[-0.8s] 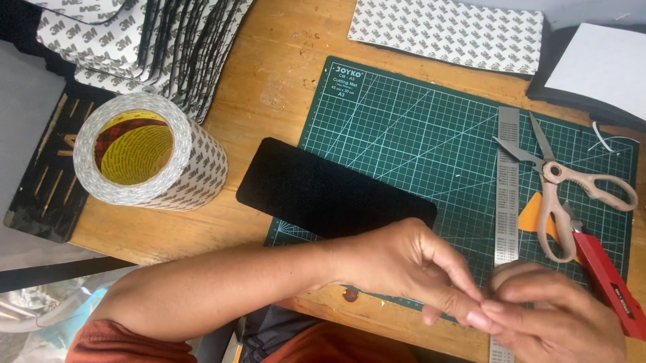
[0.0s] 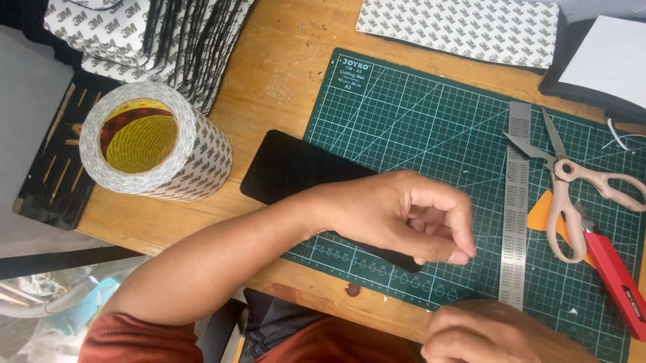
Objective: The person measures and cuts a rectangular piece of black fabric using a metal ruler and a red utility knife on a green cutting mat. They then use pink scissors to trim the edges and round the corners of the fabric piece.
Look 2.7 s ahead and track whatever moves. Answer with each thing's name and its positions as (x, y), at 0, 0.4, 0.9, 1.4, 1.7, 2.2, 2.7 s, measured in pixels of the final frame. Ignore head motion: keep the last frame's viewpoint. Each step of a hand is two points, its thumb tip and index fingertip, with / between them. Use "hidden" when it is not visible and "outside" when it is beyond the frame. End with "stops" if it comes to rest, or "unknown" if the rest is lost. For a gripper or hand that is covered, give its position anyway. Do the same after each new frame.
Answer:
tiny white tape scrap: hidden hidden (441, 167) (438, 161) (439, 147) (483, 193) (472, 208)
left hand: (454, 262)/(465, 256) (464, 228)/(435, 232) (443, 189)/(438, 183) (428, 179)/(438, 177) (444, 172)/(442, 160) (456, 207)/(492, 190) (452, 199)/(491, 173)
right hand: outside outside (434, 272)/(429, 265) (379, 357)/(411, 361) (386, 329)/(383, 322) (481, 192)/(503, 188) (475, 208)/(492, 207)

